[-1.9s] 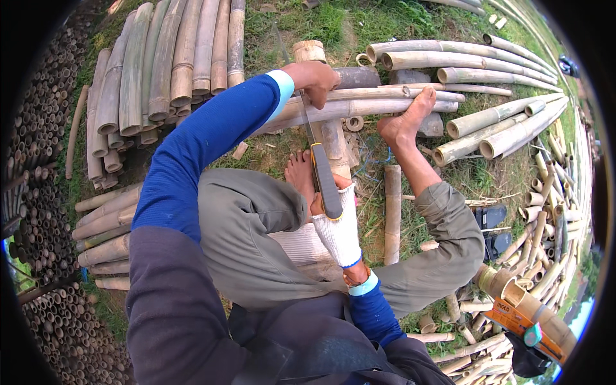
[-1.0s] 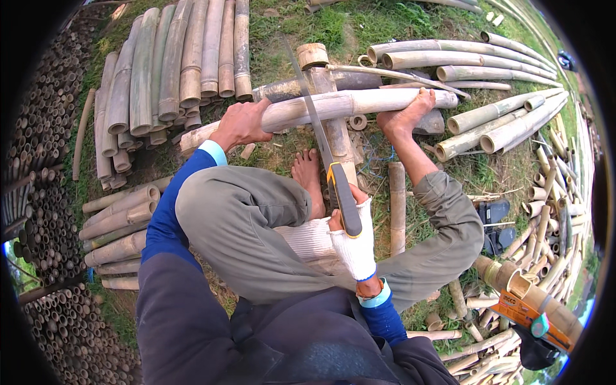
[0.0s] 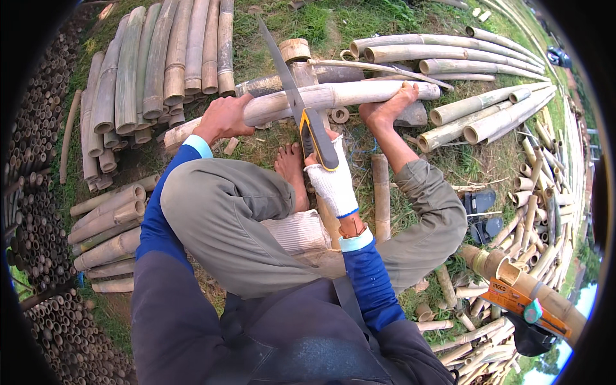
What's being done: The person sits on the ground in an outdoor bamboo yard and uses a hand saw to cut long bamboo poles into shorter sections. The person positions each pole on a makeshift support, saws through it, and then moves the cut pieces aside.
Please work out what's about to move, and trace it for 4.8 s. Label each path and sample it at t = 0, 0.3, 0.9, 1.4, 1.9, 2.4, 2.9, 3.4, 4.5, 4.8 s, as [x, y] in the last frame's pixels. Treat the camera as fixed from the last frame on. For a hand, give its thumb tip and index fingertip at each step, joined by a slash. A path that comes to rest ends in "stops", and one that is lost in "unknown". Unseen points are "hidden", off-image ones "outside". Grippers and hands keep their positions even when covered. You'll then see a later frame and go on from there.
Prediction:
hand saw with yellow and black handle: [296, 104] [331, 165] [310, 154] [320, 173] [324, 189] [307, 179] [324, 156] [295, 117] [303, 150] [332, 171]
thick pale bamboo pole: [304, 99] [322, 102] [299, 102] [299, 104] [296, 105] [283, 105] [319, 100] [293, 102] [292, 114] [313, 106]
left hand: [248, 129]/[247, 100] [247, 133]/[245, 104] [250, 132]/[249, 103] [253, 134]/[249, 108] [251, 133]/[250, 104] [260, 129]/[260, 102] [246, 133]/[245, 105] [251, 131]/[250, 104] [247, 135]/[245, 108] [268, 129]/[268, 101]
right hand: [311, 167]/[319, 137] [329, 234]/[340, 204] [328, 224]/[337, 192] [336, 249]/[346, 223] [340, 266]/[352, 240] [335, 246]/[347, 213] [322, 221]/[330, 191] [318, 192]/[326, 162] [317, 190]/[322, 164] [342, 243]/[353, 218]

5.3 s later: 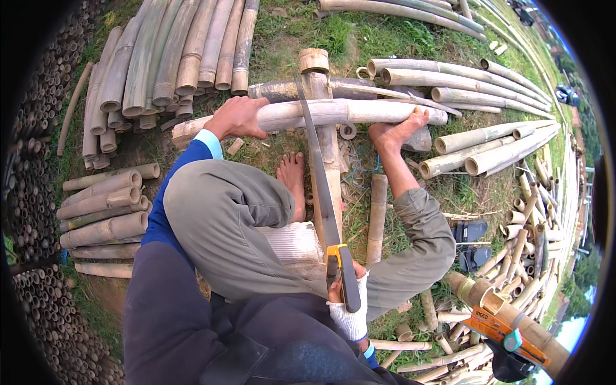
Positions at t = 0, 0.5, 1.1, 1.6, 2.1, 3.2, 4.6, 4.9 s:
hand saw with yellow and black handle: [325, 200] [324, 209] [322, 191] [310, 107] [309, 106] [307, 103] [322, 163] [319, 130]
right hand: [330, 286]/[346, 257] [334, 291]/[346, 263] [330, 261]/[343, 238] [319, 165]/[330, 139] [318, 158]/[329, 128] [318, 149]/[328, 123] [332, 237]/[346, 208] [326, 201]/[337, 172]

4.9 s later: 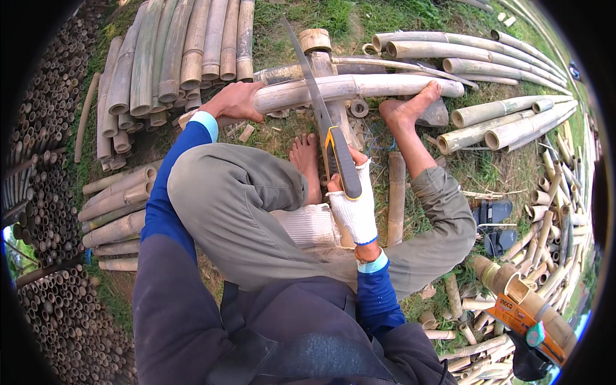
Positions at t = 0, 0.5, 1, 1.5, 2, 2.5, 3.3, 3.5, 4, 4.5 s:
hand saw with yellow and black handle: [320, 108] [317, 93] [323, 112] [331, 141] [336, 164] [343, 181] [316, 98] [343, 188] [336, 174] [330, 156]
right hand: [334, 181]/[343, 149] [329, 158]/[338, 128] [334, 184]/[344, 158] [343, 219]/[355, 190] [346, 246]/[360, 219] [350, 263]/[363, 235] [327, 160]/[337, 134] [353, 270]/[367, 245] [350, 255]/[361, 226] [342, 233]/[355, 202]

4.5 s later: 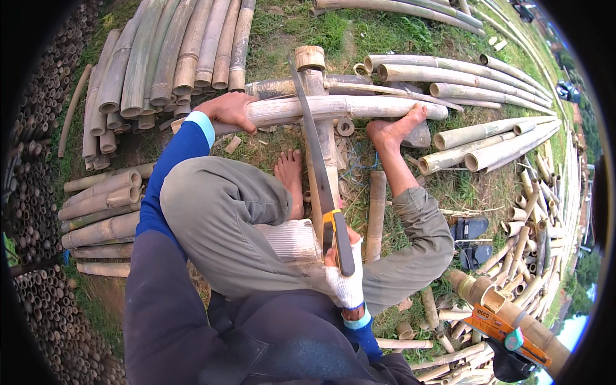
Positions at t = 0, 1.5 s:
hand saw with yellow and black handle: [321, 173] [315, 98]
left hand: [250, 133]/[256, 110] [257, 124]/[258, 97]
right hand: [327, 248]/[341, 219] [311, 153]/[326, 125]

